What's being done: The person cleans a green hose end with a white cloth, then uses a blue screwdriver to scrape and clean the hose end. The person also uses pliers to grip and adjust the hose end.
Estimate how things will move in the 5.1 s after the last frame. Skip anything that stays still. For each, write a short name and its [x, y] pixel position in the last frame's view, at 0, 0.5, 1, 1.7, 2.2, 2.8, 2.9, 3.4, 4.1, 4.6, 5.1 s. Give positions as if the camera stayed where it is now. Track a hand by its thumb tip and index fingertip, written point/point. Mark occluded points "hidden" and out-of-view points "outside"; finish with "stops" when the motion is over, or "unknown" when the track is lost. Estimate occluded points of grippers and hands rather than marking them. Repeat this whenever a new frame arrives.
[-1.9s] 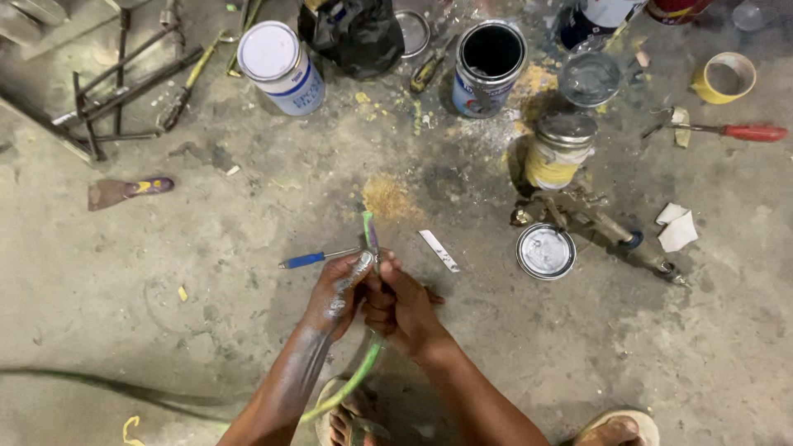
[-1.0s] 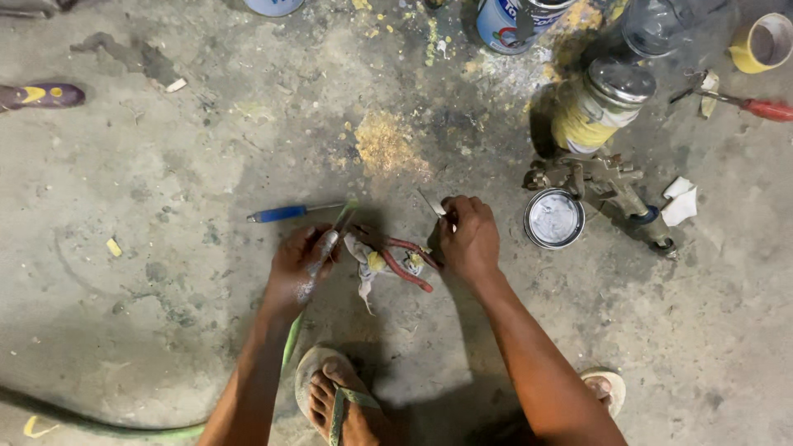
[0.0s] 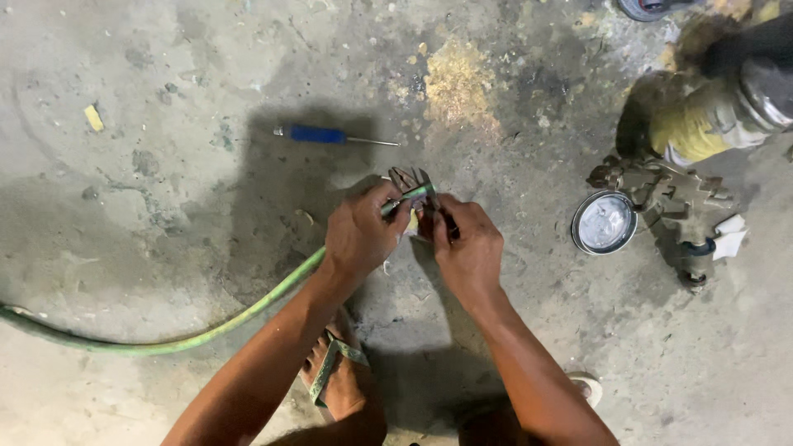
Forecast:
green hose: [235, 322] [244, 308] [250, 302] [255, 295] [257, 302] [257, 304] [258, 304] [259, 316] [350, 154] [264, 332] [264, 332]
utility knife blade: [430, 192] [425, 186] [429, 191] [428, 193] [424, 187] [422, 186] [425, 193] [431, 221] [492, 196] stops
small white cloth: [729, 237] [729, 237] [729, 237] [729, 237] [729, 237] [729, 237] [729, 237] [729, 237] [740, 226] [781, 252] [698, 213]
spray gun with yellow-taped cup: [675, 180] [675, 180] [675, 180] [675, 180] [675, 180] [675, 180] [675, 180] [675, 180] [675, 180] [675, 180] [666, 162]
left hand: [407, 206]/[395, 196] [414, 197]/[412, 187] [416, 198]/[418, 186] [414, 195]/[414, 192] [417, 202]/[411, 200] [416, 204]/[413, 202] [416, 200]/[412, 196] [411, 184]/[412, 173] [335, 170]/[342, 159] [367, 160]/[339, 135] [440, 152]/[427, 107]
right hand: [441, 216]/[440, 200] [442, 216]/[437, 193] [440, 220]/[435, 196] [440, 215]/[432, 198] [438, 213]/[428, 195] [432, 207]/[426, 192] [434, 219]/[429, 202] [451, 244]/[443, 228] outside outside [668, 233]/[686, 237]

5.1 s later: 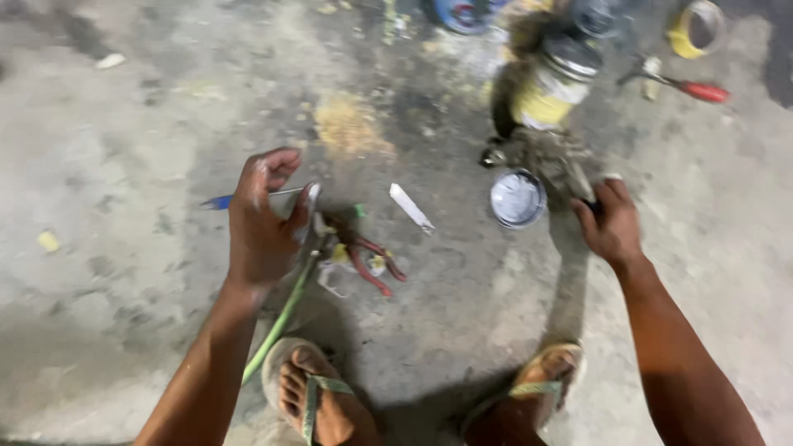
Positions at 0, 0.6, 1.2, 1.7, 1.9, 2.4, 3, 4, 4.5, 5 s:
small white cloth: [611, 178] [347, 187] [345, 184] [362, 220] [340, 225] [358, 211] [313, 214] [320, 230] [326, 232] [305, 248]
spray gun with yellow-taped cup: [548, 144] [186, 256] [121, 335] [143, 336] [135, 340] [129, 342] [109, 350] [111, 346] [115, 345] [119, 340]
left hand: [309, 185]/[290, 155] [297, 284]/[331, 238] [206, 324]/[205, 331] [284, 263]/[283, 237] [283, 259]/[284, 246] [273, 259]/[273, 248] [279, 259]/[277, 240] [283, 247]/[281, 222] [288, 246]/[291, 227] [281, 234]/[291, 216]
right hand: [573, 201]/[590, 201] [324, 260]/[330, 239] [322, 205]/[323, 198] [332, 231]/[329, 221] [311, 240]/[301, 234] [360, 205]/[353, 203] [318, 203]/[295, 187] [307, 235]/[307, 216] [330, 230]/[329, 214] [290, 262]/[293, 241]

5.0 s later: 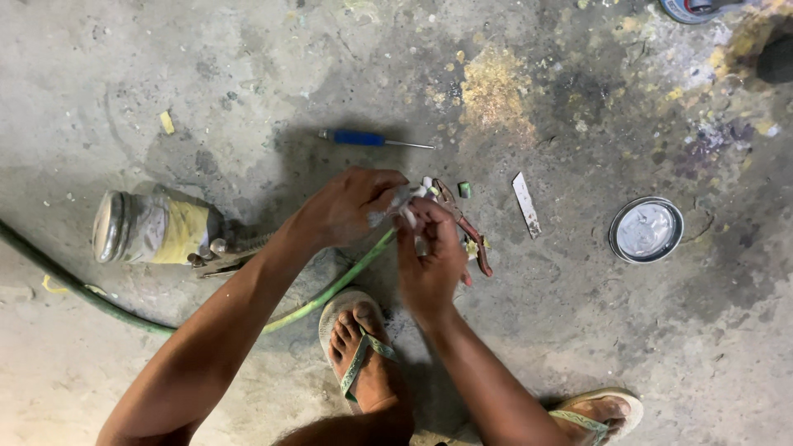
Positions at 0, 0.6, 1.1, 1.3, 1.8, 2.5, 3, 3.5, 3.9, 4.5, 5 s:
green hose: [315, 304] [315, 304] [315, 304] [315, 304] [315, 304] [385, 305] [394, 307] [407, 309] [412, 327] [423, 336] [424, 338]
small white cloth: [406, 204] [405, 201] [394, 202] [400, 202] [411, 197] [398, 199] [403, 205] [413, 215] [413, 217] [419, 223] [400, 225]
spray gun with yellow-taped cup: [218, 250] [214, 251] [214, 253] [214, 253] [214, 250] [202, 253] [200, 254] [206, 252] stops
left hand: [399, 186]/[409, 168] [396, 184]/[406, 180] [388, 184]/[409, 143] [399, 192]/[413, 166] [400, 201]/[406, 196] [390, 201]/[398, 188] [394, 210]/[404, 188] [403, 226]/[403, 209] [405, 229]/[396, 213] [407, 231]/[403, 211] [381, 241]/[379, 217]
right hand: [400, 219]/[413, 197] [431, 196]/[436, 174] [414, 196]/[404, 188] [416, 197]/[409, 182] [452, 199]/[476, 180] [499, 184]/[469, 171] [439, 190]/[416, 192] [438, 202]/[423, 210] [437, 208]/[427, 218] [434, 215]/[433, 230] [444, 223]/[434, 219]

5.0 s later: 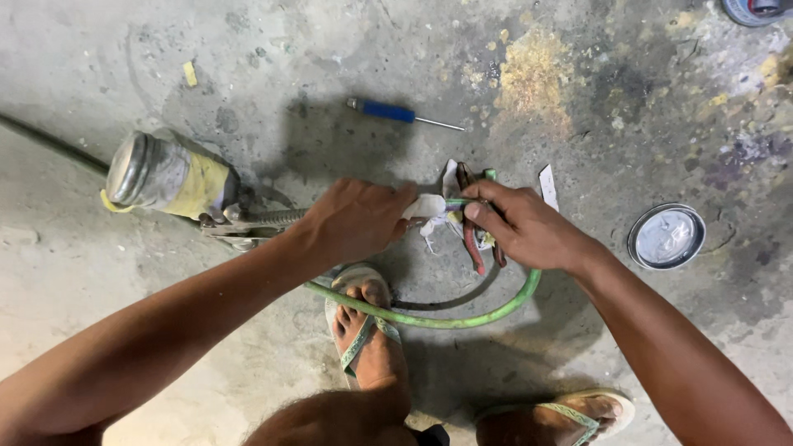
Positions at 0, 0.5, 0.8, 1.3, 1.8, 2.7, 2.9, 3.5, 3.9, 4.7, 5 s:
green hose: [440, 323] [436, 317] [430, 312] [431, 308] [413, 333] [396, 304] [410, 337] [384, 337] [391, 337] [422, 347] [405, 334]
small white cloth: [426, 207] [430, 226] [432, 230] [431, 242] [421, 235] [412, 233] [405, 234] [414, 233] [427, 244] [430, 260] [422, 276]
spray gun with yellow-taped cup: [232, 217] [235, 208] [236, 199] [242, 205] [238, 197] [217, 203] [217, 202] [210, 209] [217, 214] [231, 211] [226, 214]
left hand: [405, 221]/[406, 197] [410, 239]/[422, 202] [410, 231]/[417, 207] [409, 245]/[414, 228] [400, 238]/[399, 231] [389, 239]/[389, 219] [391, 236]/[391, 224] [404, 248]/[392, 230] [400, 241]/[398, 222] [388, 265]/[370, 250] [373, 274]/[365, 261]
right hand: [475, 209]/[463, 205] [463, 220]/[449, 233] [457, 222]/[453, 236] [449, 245]/[460, 254] [444, 247]/[453, 256] [426, 216]/[442, 218] [431, 224]/[433, 246] [428, 229]/[421, 231] [433, 219]/[419, 220] [459, 253]/[446, 262] [439, 267]/[436, 257]

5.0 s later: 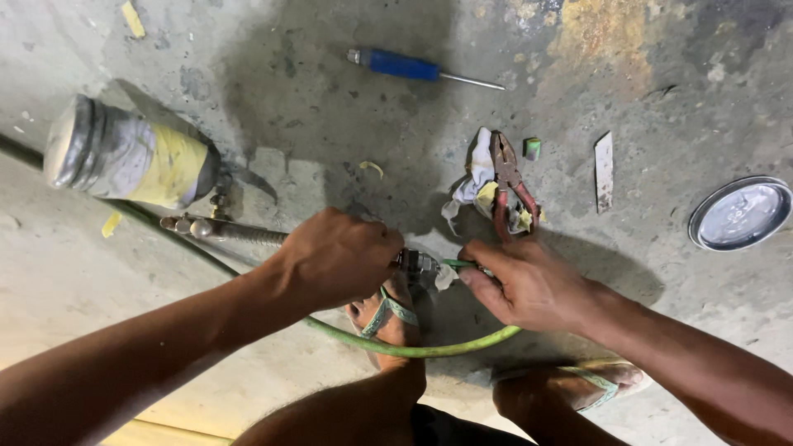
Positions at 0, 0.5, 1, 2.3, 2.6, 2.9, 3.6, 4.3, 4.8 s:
green hose: [428, 352] [438, 350] [434, 361] outside outside outside outside outside outside
small white cloth: [445, 276] [446, 268] [438, 254] [577, 290] [621, 393] [706, 399] [701, 428] [696, 329] [651, 356]
spray gun with yellow-taped cup: [204, 223] [210, 219] [197, 222] [172, 218] stops
left hand: [388, 275]/[378, 260] [381, 252]/[376, 257] [381, 263]/[373, 240] [558, 309]/[563, 290] [569, 346]/[538, 389] [757, 444]/outside outside outside [629, 392]/[657, 345]
right hand: [469, 279]/[464, 263] [464, 242]/[473, 276] [411, 262]/[399, 223] [572, 318]/[587, 290] [657, 422]/[644, 373] outside outside [738, 440]/[713, 376] [730, 417]/[717, 367]

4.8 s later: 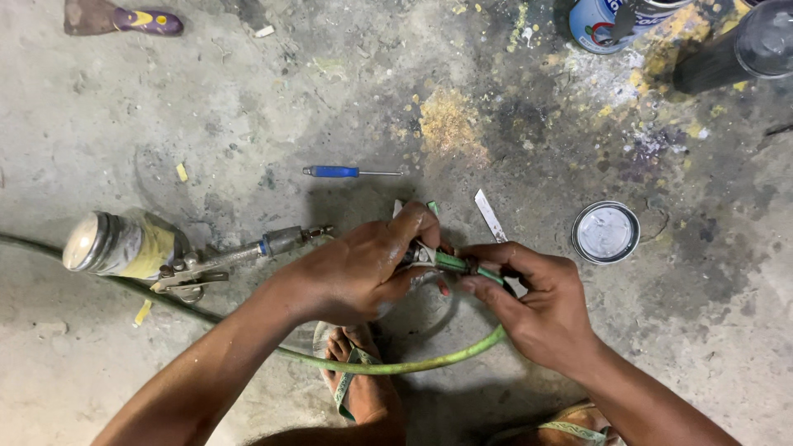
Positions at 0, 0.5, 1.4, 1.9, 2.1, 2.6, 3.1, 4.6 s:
green hose: [415, 365] [417, 365] [417, 360] [418, 357] [416, 362] [413, 362] [416, 360] [380, 298]
small white cloth: [425, 256] [443, 269] [443, 276] [420, 279] [423, 277] [427, 274] hidden [384, 224]
blue screwdriver: [348, 172] [348, 172] [348, 172] [348, 172] [348, 172] [348, 172] [348, 172] [505, 230]
left hand: [420, 280]/[429, 251] [455, 239]/[420, 290] [440, 280]/[443, 260] [432, 282]/[438, 254] [431, 283]/[442, 247] [427, 281]/[438, 259] [358, 254]/[363, 249] [403, 220]/[400, 210]
right hand: [471, 279]/[464, 258] [467, 269]/[463, 263] [454, 276]/[449, 272] [450, 286]/[440, 279] [456, 283]/[447, 277] [451, 277]/[438, 268] [427, 203]/[424, 188] [486, 238]/[498, 220]

